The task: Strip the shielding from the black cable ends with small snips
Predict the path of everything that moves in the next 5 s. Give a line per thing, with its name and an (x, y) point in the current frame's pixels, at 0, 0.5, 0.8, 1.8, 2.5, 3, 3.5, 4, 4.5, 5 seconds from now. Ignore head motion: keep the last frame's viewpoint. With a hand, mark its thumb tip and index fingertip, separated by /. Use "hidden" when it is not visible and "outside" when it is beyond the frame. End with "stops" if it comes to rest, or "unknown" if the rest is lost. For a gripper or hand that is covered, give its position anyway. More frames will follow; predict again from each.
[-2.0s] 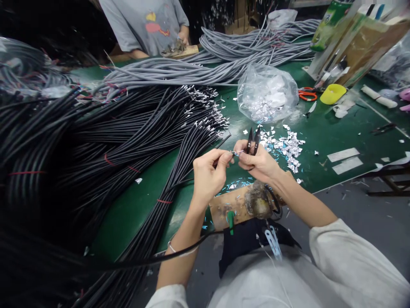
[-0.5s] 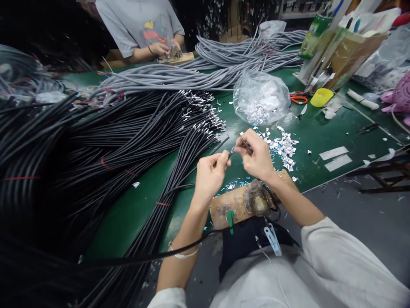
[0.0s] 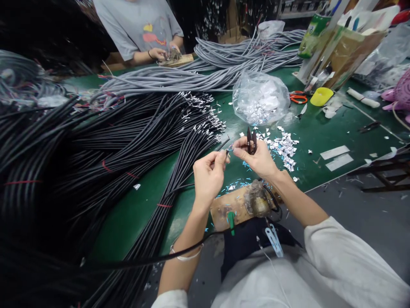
small black snips: (252, 142) (247, 143) (255, 143) (253, 141) (257, 147) (255, 147) (259, 141) (262, 147) stops
left hand: (227, 151)/(229, 164) (233, 152)/(231, 164) (235, 157)/(231, 162) (231, 153)/(228, 170) (229, 156)/(228, 155) (229, 157)/(230, 159) (230, 157)/(230, 159) (230, 155)/(231, 159) (228, 152)/(228, 157) (233, 156)/(231, 159)
right hand: (230, 151)/(233, 150) (236, 148)/(238, 150) (234, 151)/(237, 150) (232, 149)/(238, 151) (238, 149)/(235, 151) (237, 151)/(236, 151) (238, 149)/(237, 149) (240, 151)/(237, 149) (242, 147)/(238, 143) (239, 146)/(237, 148)

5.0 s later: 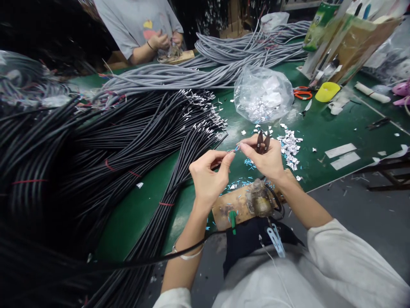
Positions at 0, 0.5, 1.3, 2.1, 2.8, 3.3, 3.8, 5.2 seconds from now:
small black snips: (263, 144) (258, 146) (242, 147) (257, 150) (241, 154) (242, 154) (249, 158) (246, 150)
black cable: hidden hidden (193, 152) (218, 155) (213, 158) (214, 156) (218, 160) (212, 156)
left hand: (234, 155)/(232, 158) (233, 155)/(230, 158) (199, 151)/(196, 149) (228, 154)/(232, 150) (222, 150)/(219, 155) (224, 151)/(223, 152) (227, 155)/(230, 169) (221, 152)/(219, 154)
right hand: (240, 145)/(238, 146) (238, 150)/(235, 148) (234, 148)/(226, 141) (238, 147)/(234, 141) (230, 155)/(224, 146) (232, 153)/(225, 148) (237, 153)/(230, 153) (235, 150)/(228, 145)

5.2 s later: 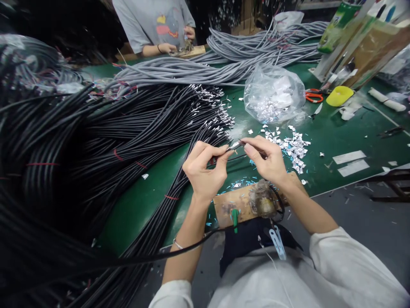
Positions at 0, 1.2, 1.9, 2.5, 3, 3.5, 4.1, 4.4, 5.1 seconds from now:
small black snips: (255, 150) (258, 151) (250, 158) (265, 148) (263, 149) (253, 156) (263, 141) (253, 144) (247, 154)
black cable: (221, 153) (225, 157) (228, 159) (228, 153) (229, 155) (228, 156) (227, 155) (222, 152) (221, 155)
left hand: (230, 150)/(228, 152) (235, 149)/(236, 163) (235, 155)/(236, 161) (236, 151)/(239, 154) (240, 154)/(237, 156) (238, 151)/(235, 143) (238, 153)/(237, 153) (230, 150)/(231, 151) (226, 147)/(231, 159)
right hand: (244, 149)/(238, 144) (243, 152)/(239, 143) (244, 158)/(241, 159) (246, 148)/(242, 145) (247, 147)/(243, 147) (243, 154)/(241, 159) (242, 146)/(240, 149) (246, 145)/(239, 136) (241, 160)/(236, 146)

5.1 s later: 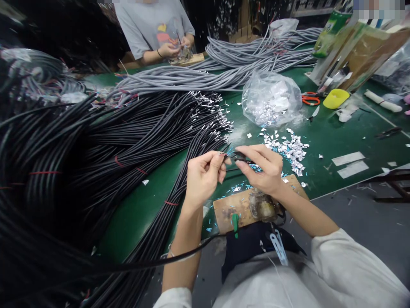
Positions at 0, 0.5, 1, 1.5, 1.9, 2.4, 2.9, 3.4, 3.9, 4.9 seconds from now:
small black snips: (245, 158) (241, 160) (251, 154) (251, 159) (251, 159) (249, 158) (251, 156) (253, 152) (251, 158) (251, 157)
left hand: (224, 152)/(230, 164) (227, 155)/(228, 172) (231, 155)/(234, 160) (231, 157)/(227, 159) (231, 157)/(228, 161) (229, 157)/(227, 162) (231, 156)/(231, 158) (228, 156)/(232, 153) (227, 155)/(226, 155) (228, 157)/(226, 159)
right hand: (239, 164)/(234, 150) (236, 165)/(230, 152) (243, 156)/(236, 148) (239, 158)/(232, 154) (239, 157)/(231, 155) (238, 157)/(231, 156) (241, 155)/(235, 153) (246, 150)/(240, 146) (240, 157)/(234, 152) (239, 155)/(233, 154)

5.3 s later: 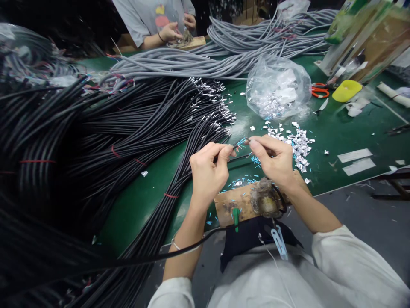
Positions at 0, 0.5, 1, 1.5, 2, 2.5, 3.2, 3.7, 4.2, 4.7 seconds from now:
small black snips: (261, 148) (263, 146) (263, 140) (262, 139) (257, 140) (257, 141) (266, 136) (251, 151) (259, 144) (272, 143)
left hand: (231, 146)/(235, 155) (241, 155)/(240, 157) (239, 154)/(240, 159) (239, 152)/(238, 154) (237, 147)/(237, 156) (236, 146)/(235, 161) (236, 149)/(236, 154) (239, 156)/(237, 159) (239, 154)/(236, 161) (232, 148)/(232, 155)
right hand: (250, 143)/(245, 144) (245, 147)/(249, 151) (248, 146)/(248, 152) (243, 144)/(247, 153) (243, 139)/(244, 151) (241, 136)/(247, 144) (244, 137)/(249, 145) (250, 151)/(249, 156) (249, 141)/(254, 148) (248, 145)/(244, 146)

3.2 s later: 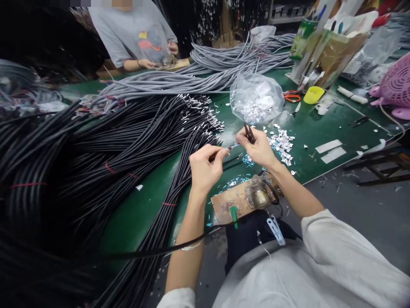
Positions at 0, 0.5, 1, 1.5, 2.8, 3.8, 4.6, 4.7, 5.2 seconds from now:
small black snips: (250, 135) (240, 151) (246, 143) (255, 140) (254, 136) (254, 136) (255, 144) (253, 145) (255, 141)
right hand: (232, 138)/(237, 145) (239, 151)/(239, 155) (237, 141)/(241, 147) (235, 144)/(233, 145) (235, 146)/(236, 145) (238, 140)/(234, 144) (237, 144)/(235, 147) (236, 147)/(235, 150) (238, 147)/(238, 147)

